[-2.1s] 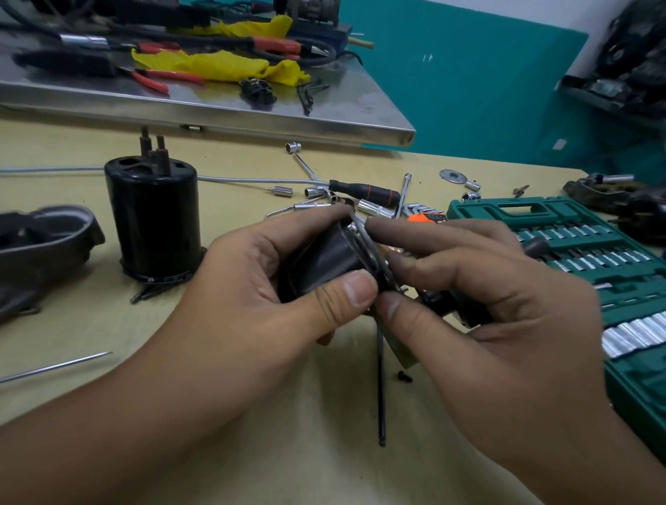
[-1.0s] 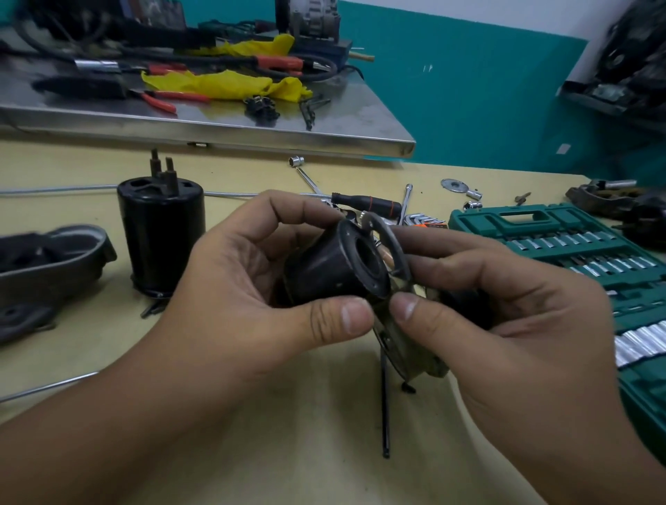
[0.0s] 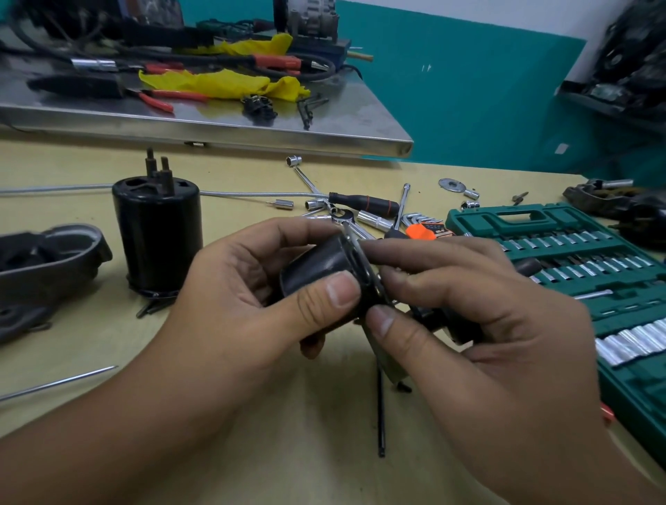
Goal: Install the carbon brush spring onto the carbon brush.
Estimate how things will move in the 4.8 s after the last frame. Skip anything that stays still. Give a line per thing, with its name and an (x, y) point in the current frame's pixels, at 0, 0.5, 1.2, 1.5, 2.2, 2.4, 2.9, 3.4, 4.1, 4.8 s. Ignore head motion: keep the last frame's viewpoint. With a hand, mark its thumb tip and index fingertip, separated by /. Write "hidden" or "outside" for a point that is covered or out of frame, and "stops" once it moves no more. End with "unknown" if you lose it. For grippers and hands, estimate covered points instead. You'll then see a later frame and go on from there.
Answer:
black cylindrical starter solenoid: (323, 276) (321, 275) (325, 280) (326, 279) (325, 278) (323, 278) (306, 294) (283, 278) (292, 267) (295, 293)
starter drive gear shaft with mounting plate: (401, 325) (400, 328) (406, 331) (404, 332) (402, 334) (400, 334) (367, 354) (336, 362) (343, 353) (337, 354)
left hand: (360, 285)/(350, 234) (370, 309)/(338, 233) (371, 309)/(338, 227) (374, 301)/(346, 229) (370, 306)/(350, 236) (364, 303)/(349, 238) (341, 280)/(360, 233) (335, 284)/(334, 243) (336, 279)/(345, 248) (322, 254)/(333, 251)
right hand: (368, 310)/(369, 296) (369, 312)/(366, 291) (383, 326)/(380, 305) (379, 318)/(381, 308) (379, 309)/(384, 315) (374, 303)/(373, 310) (357, 313)/(347, 312) (347, 339)/(318, 329) (340, 289)/(328, 289) (327, 294)/(322, 293)

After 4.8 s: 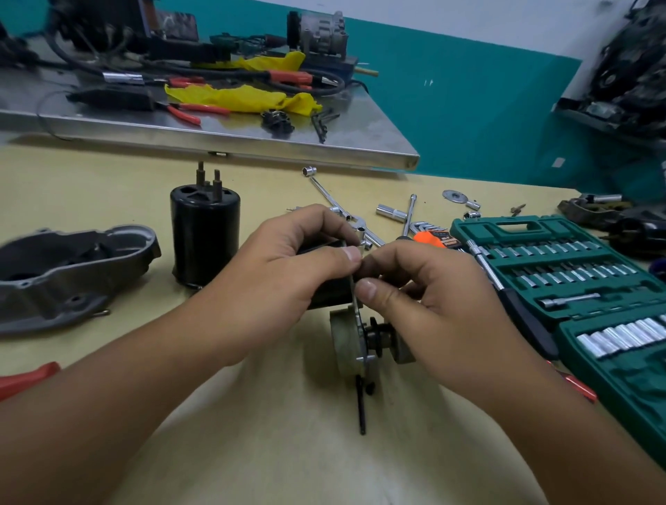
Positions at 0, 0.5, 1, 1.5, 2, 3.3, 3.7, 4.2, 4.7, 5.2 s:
right hand: (355, 287)/(352, 286) (362, 267)/(355, 286) (357, 275)/(356, 282) (353, 279)/(349, 282) (356, 274)/(347, 279) (357, 275)/(348, 277) (356, 270)/(349, 282) (357, 267)/(348, 272) (359, 264)/(351, 269) (356, 261)/(352, 278)

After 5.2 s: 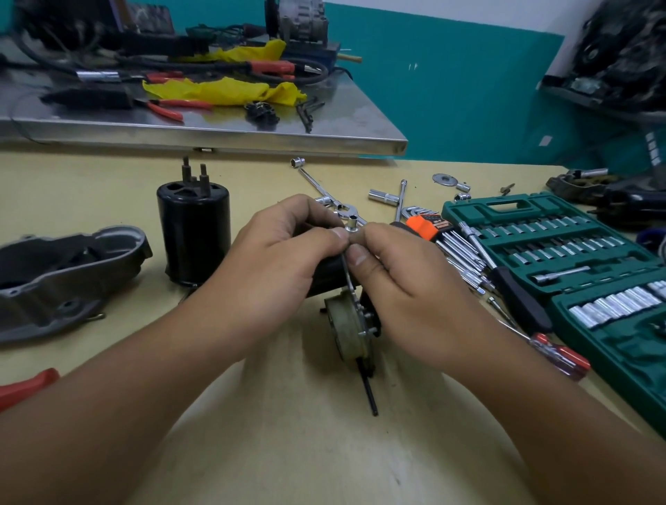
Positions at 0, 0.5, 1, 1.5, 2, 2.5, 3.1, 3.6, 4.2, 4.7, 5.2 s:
black cylindrical starter solenoid: (328, 274) (327, 274) (333, 274) (335, 276) (335, 276) (329, 277) (304, 256) (323, 232) (352, 251) (392, 223) (386, 230)
starter drive gear shaft with mounting plate: (354, 322) (352, 323) (357, 322) (355, 325) (355, 325) (357, 325) (358, 284) (393, 244) (418, 183) (467, 158) (458, 166)
left hand: (340, 233)/(346, 234) (337, 233)/(345, 235) (346, 233)/(351, 232) (343, 235)/(348, 235) (341, 234)/(349, 234) (337, 236)/(347, 237) (302, 211)/(311, 204) (334, 233)/(332, 174) (208, 233)/(206, 234) (298, 278)/(291, 272) (321, 280)/(318, 271)
right hand: (350, 247)/(346, 265) (350, 245)/(345, 265) (357, 249)/(351, 267) (352, 253)/(344, 267) (353, 248)/(357, 276) (364, 233)/(366, 263) (329, 297)/(353, 242) (372, 230)/(377, 206) (381, 215)/(388, 201) (435, 192)/(441, 185) (423, 194)/(429, 189)

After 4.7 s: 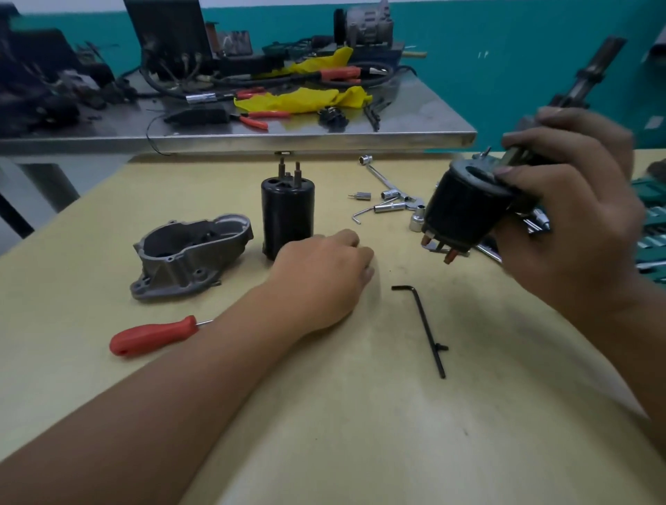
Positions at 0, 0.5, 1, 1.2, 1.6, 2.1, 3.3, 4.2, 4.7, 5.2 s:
black cylindrical starter solenoid: (463, 206) (457, 213) (459, 210) (419, 251) (377, 311) (377, 314) stops
starter drive gear shaft with mounting plate: (541, 141) (532, 149) (536, 147) (478, 181) (410, 221) stops
black L-shaped hex key: (427, 324) (427, 324) (381, 263) (399, 298) hidden hidden hidden hidden hidden hidden
small black screw: (441, 348) (441, 348) (408, 311) (393, 295) (362, 260) (366, 262) (367, 266) hidden hidden hidden
left hand: (371, 259)/(364, 255) (394, 259)/(390, 252) (424, 299)/(424, 304) (356, 237)/(365, 238) (352, 256)/(362, 255) (362, 256)/(378, 256) (363, 261)/(374, 265) (384, 272)/(377, 261) (393, 269)/(380, 262) (370, 262)/(383, 267)
right hand: (507, 176)/(513, 168) (495, 178)/(501, 173) (501, 177)/(506, 175) (450, 207)/(456, 211) (397, 259)/(403, 256) (399, 255)/(403, 262) stops

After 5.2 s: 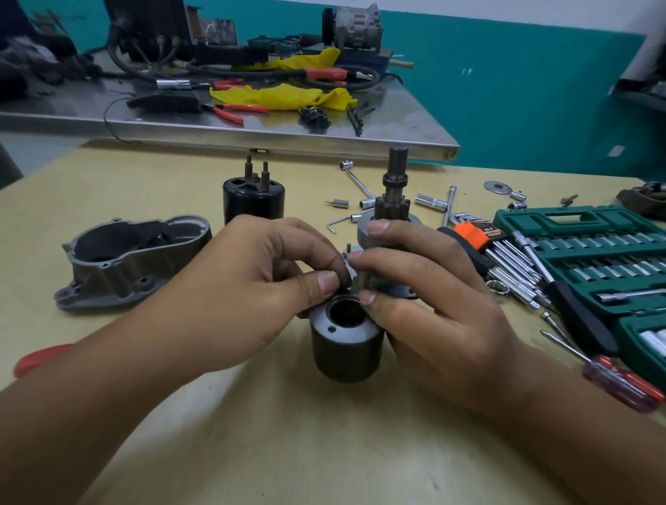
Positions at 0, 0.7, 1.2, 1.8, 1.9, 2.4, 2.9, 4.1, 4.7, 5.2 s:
black cylindrical starter solenoid: (347, 344) (346, 343) (349, 343) (347, 343) (348, 343) (349, 342) (351, 343) (355, 344) (371, 325) (366, 294)
starter drive gear shaft with mounting plate: (387, 234) (388, 233) (389, 232) (388, 231) (388, 231) (389, 231) (389, 232) (388, 231) (403, 226) (427, 210)
small black screw: hidden hidden hidden hidden (335, 288) hidden hidden hidden (363, 277) (378, 249)
left hand: (338, 284)/(353, 291) (359, 296)/(350, 286) (369, 296)/(354, 274) (336, 288)/(349, 290) (339, 285)/(352, 285) (346, 289)/(350, 288) (350, 282)/(351, 290) (350, 288)/(355, 285) (338, 265)/(358, 281) (397, 333)/(388, 271)
right hand: (375, 275)/(380, 285) (377, 274)/(384, 287) (377, 273)/(385, 286) (378, 274)/(384, 287) (377, 274)/(384, 286) (380, 273)/(387, 287) (383, 270)/(390, 290) (381, 272)/(390, 291) (415, 257)/(422, 289) (423, 240)/(432, 271)

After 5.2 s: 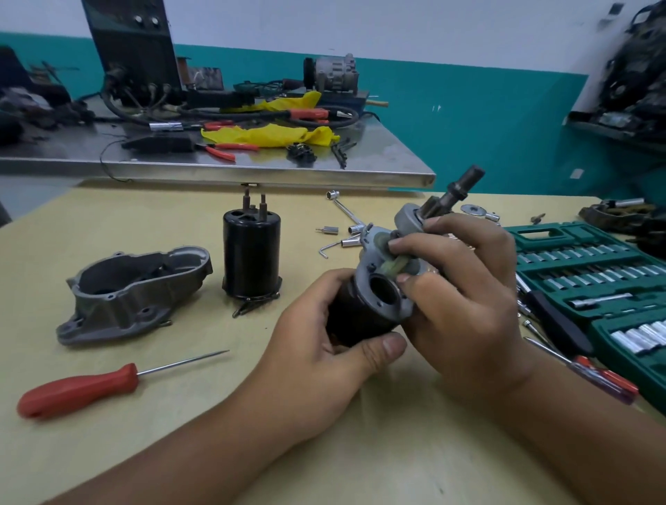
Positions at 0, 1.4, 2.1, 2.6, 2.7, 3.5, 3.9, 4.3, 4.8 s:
black cylindrical starter solenoid: (362, 310) (375, 320) (374, 321) (373, 320) stops
starter drive gear shaft with mounting plate: (412, 231) (429, 286) (401, 307) (403, 318) (398, 317) (393, 314) (396, 315) (393, 314) (390, 312)
left hand: (394, 344)/(381, 288) (425, 357)/(395, 283) (420, 359)/(408, 276) (421, 356)/(400, 285) (416, 354)/(399, 287) (418, 356)/(396, 277) (415, 355)/(397, 279) stops
right hand: (410, 258)/(421, 285) (395, 289)/(393, 286) (389, 280)/(381, 285) (385, 275)/(384, 285) (383, 270)/(381, 286) (383, 268)/(377, 280) (384, 271)/(378, 280) (386, 268)/(375, 276) (381, 265)/(383, 279)

